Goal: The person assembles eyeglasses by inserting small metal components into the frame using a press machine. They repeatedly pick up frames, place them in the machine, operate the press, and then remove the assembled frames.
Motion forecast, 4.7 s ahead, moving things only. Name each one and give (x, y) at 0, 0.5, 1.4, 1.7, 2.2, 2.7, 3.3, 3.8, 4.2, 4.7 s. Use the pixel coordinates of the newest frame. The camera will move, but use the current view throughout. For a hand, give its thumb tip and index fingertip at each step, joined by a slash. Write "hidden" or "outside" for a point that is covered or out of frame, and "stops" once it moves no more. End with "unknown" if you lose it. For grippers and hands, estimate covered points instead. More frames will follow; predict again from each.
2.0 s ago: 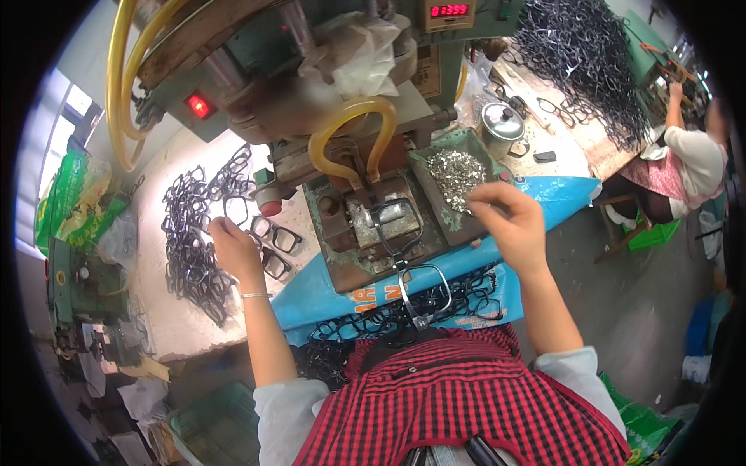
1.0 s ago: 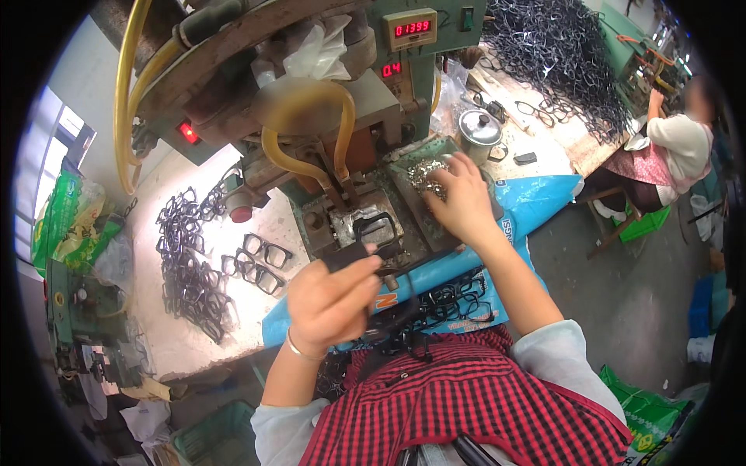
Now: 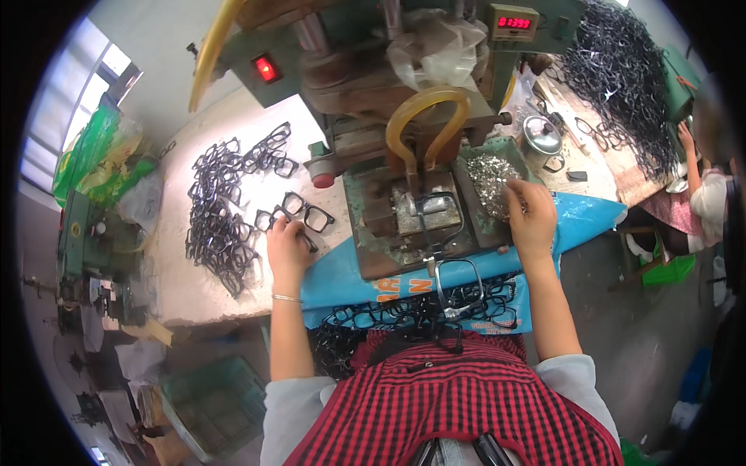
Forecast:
black eyeglass frame: (294, 234) (292, 197) (437, 251) (447, 256) (447, 255) (447, 255) (446, 259) hidden hidden hidden
black eyeglass frame: (272, 220) (272, 220) (272, 220) (272, 220) (272, 220) (292, 234) (308, 204) (371, 231) (437, 255) (458, 254)
left hand: (295, 237)/(299, 227) (291, 202)/(291, 202) (418, 263)/(424, 261) (440, 265)/(444, 264) (230, 224)/(222, 216) (294, 228)/(294, 225) (285, 208)/(280, 199) (382, 251)/(381, 245) (437, 267)/(442, 268) (300, 208)/(297, 194)
right hand: (512, 191)/(512, 185) (476, 194)/(474, 184) (494, 191)/(497, 177) (503, 192)/(506, 190) (511, 175)/(511, 169) (526, 215)/(525, 207) (437, 190)/(448, 137) (455, 205)/(453, 163) (490, 194)/(493, 188) (510, 183)/(510, 176)

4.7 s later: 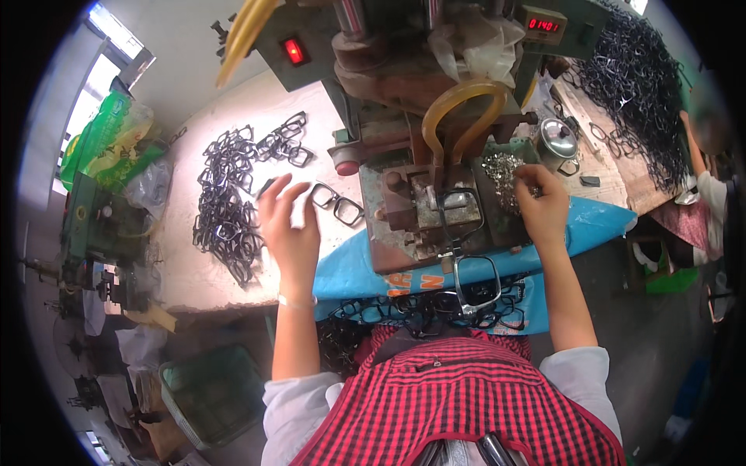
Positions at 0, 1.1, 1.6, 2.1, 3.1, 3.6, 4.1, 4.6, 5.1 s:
black eyeglass frame: (466, 250) (444, 255) hidden hidden hidden hidden hidden hidden hidden
black eyeglass frame: (337, 205) (301, 200) (349, 234) hidden hidden hidden hidden hidden hidden
black eyeglass frame: hidden hidden hidden hidden hidden (425, 322) (478, 292) (539, 298) (539, 331)
black eyeglass frame: hidden hidden hidden hidden hidden hidden (483, 319) (527, 351) (586, 339)
black eyeglass frame: hidden hidden hidden hidden hidden hidden (328, 335) (434, 336) (484, 385)
heap of black eyeglass frames: (425, 310) (425, 310) (425, 310) (443, 308) (306, 372) (306, 372) hidden hidden hidden
blue printed plastic sheet: (460, 271) (460, 271) (460, 271) (448, 279) (475, 277) stops
left hand: (308, 201)/(306, 186) (272, 207)/(275, 192) (317, 233)/(325, 208) (370, 321)/(369, 312) (277, 335)/(286, 338) (317, 330)/(320, 328) (331, 345)/(323, 338) (463, 326)/(490, 300) (515, 373)/(518, 361)
right hand: (520, 181)/(519, 174) (443, 185)/(452, 142) (472, 209)/(473, 162) (536, 296)/(545, 270) (360, 335)/(379, 310) (436, 333)/(440, 321) (501, 292)/(491, 300) (531, 347)/(530, 330) (592, 300)/(593, 274)

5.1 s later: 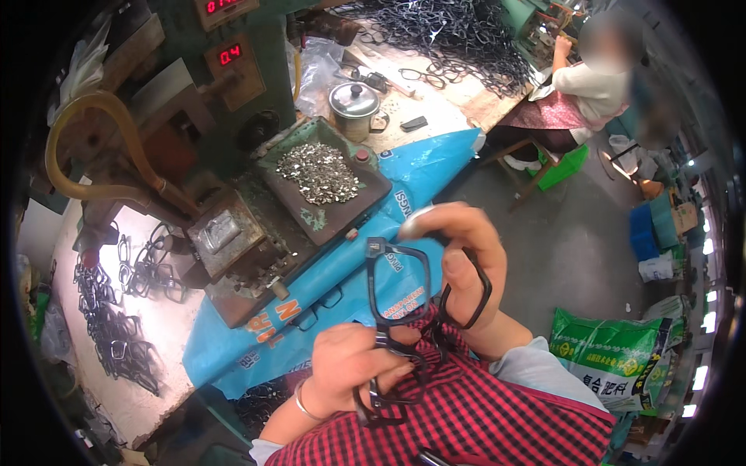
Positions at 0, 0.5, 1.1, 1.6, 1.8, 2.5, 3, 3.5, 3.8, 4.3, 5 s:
black eyeglass frame: (397, 320) (402, 332) (404, 342) (335, 314) (363, 305) (344, 306) (345, 314) (239, 364) (267, 281) (275, 275) (277, 272)
black eyeglass frame: (459, 305) (455, 307) (456, 315) (498, 291) (531, 286) (556, 305) (552, 316) hidden hidden hidden hidden
left hand: (408, 367)/(402, 356) (405, 375)/(407, 364) (395, 366)/(411, 358) (382, 347)/(368, 339) (401, 339)/(384, 326) (378, 337)/(363, 328) (377, 340)/(365, 332) (264, 365)/(262, 338) (285, 300)/(292, 278) (285, 289)/(289, 259) (153, 282)/(153, 274)
right hand: (440, 259)/(429, 228) (426, 262)/(411, 283) (428, 275)/(412, 296) (521, 212)/(467, 196) (538, 200)/(468, 193) (551, 324)/(477, 300) (537, 342)/(486, 343) (351, 282)/(333, 260) (351, 190)/(353, 180) (309, 190)/(301, 179) (316, 163)/(312, 155)

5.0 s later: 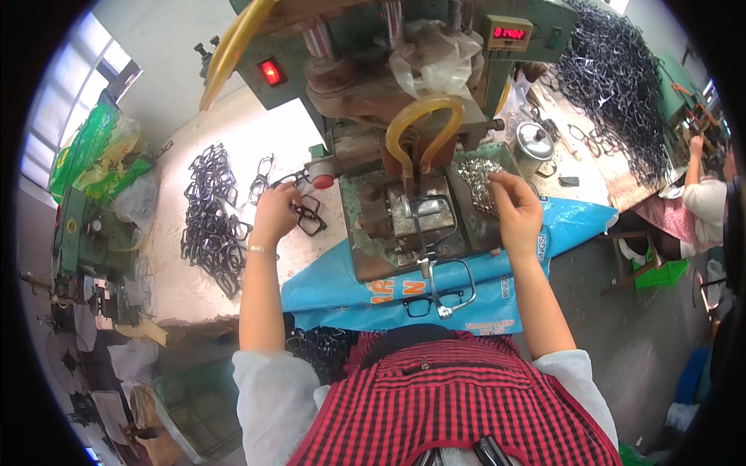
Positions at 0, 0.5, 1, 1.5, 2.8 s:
black eyeglass frame: (286, 204) (253, 209) (269, 212) (385, 248) (439, 255)
left hand: (290, 206)/(293, 200) (242, 200)/(243, 198) (265, 220)/(258, 209) (389, 266)/(390, 264) (298, 188)/(294, 186)
right hand: (497, 184)/(496, 176) (499, 216)/(497, 206) (429, 196)/(445, 148) (484, 198)/(484, 179) (493, 197)/(492, 190)

